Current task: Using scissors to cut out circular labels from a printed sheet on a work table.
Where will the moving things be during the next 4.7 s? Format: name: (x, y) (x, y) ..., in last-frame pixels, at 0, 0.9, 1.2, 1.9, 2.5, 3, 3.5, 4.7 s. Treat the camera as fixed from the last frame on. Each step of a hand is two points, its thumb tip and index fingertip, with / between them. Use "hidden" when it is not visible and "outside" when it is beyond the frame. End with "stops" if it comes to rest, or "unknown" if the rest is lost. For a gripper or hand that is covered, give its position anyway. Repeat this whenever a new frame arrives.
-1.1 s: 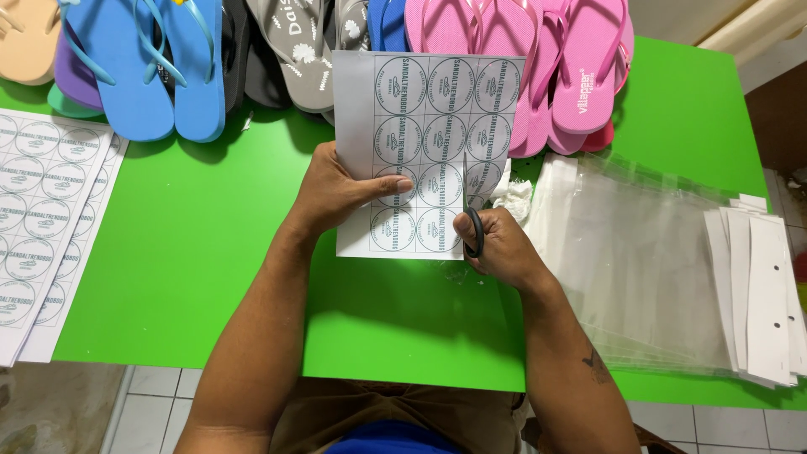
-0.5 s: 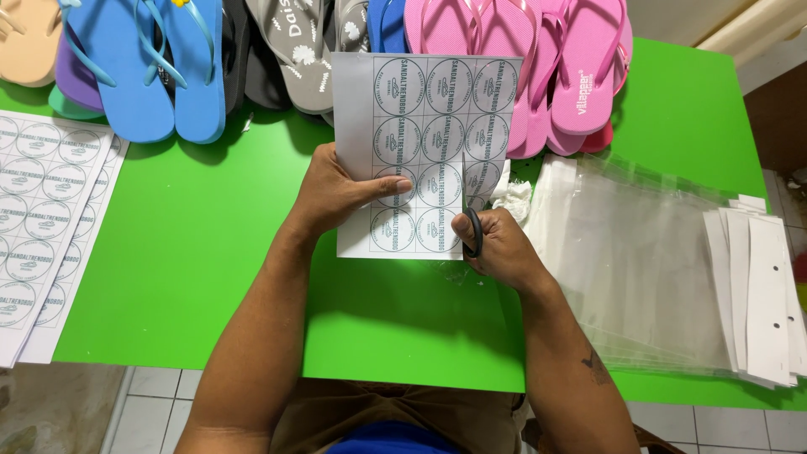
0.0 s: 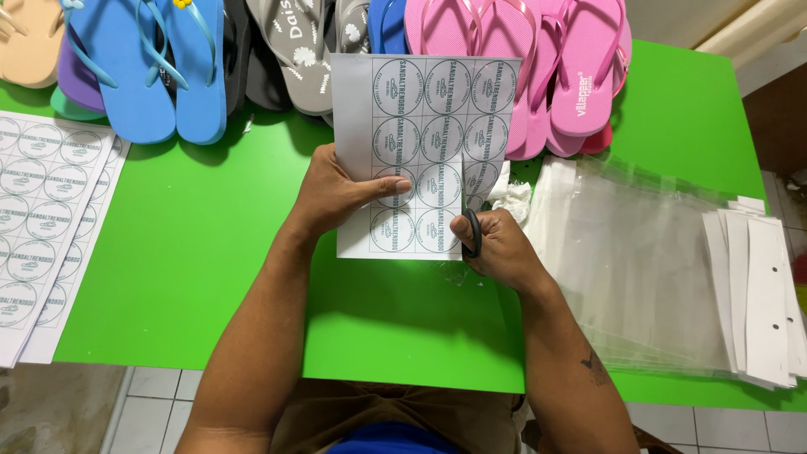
printed sheet of circular labels: (424, 156) (420, 171) (420, 171) (422, 170) (420, 169) (420, 167) (421, 176) (424, 176)

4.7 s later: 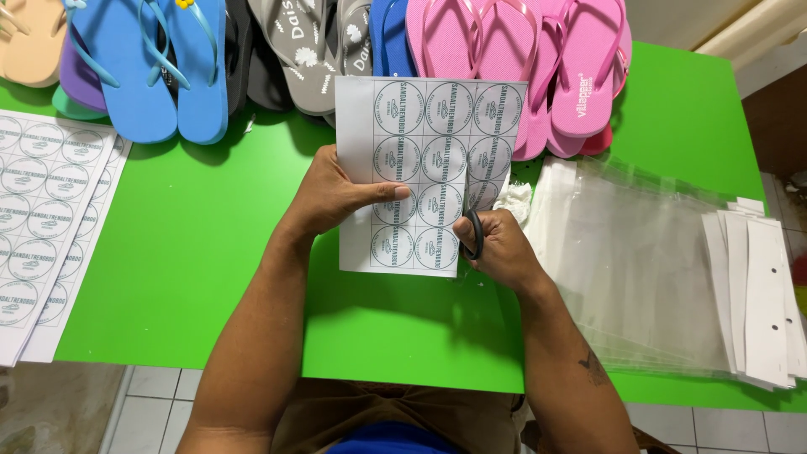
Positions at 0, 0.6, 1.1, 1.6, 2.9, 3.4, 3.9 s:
printed sheet of circular labels: (425, 177) (424, 177) (419, 184) (422, 191) (422, 189) (419, 193) (420, 203)
left hand: (413, 194)/(401, 176) (413, 192)/(400, 174) (411, 186)/(396, 167) (414, 192)/(402, 174) (414, 191)/(399, 173) (406, 176)/(392, 158) (406, 185)/(396, 169)

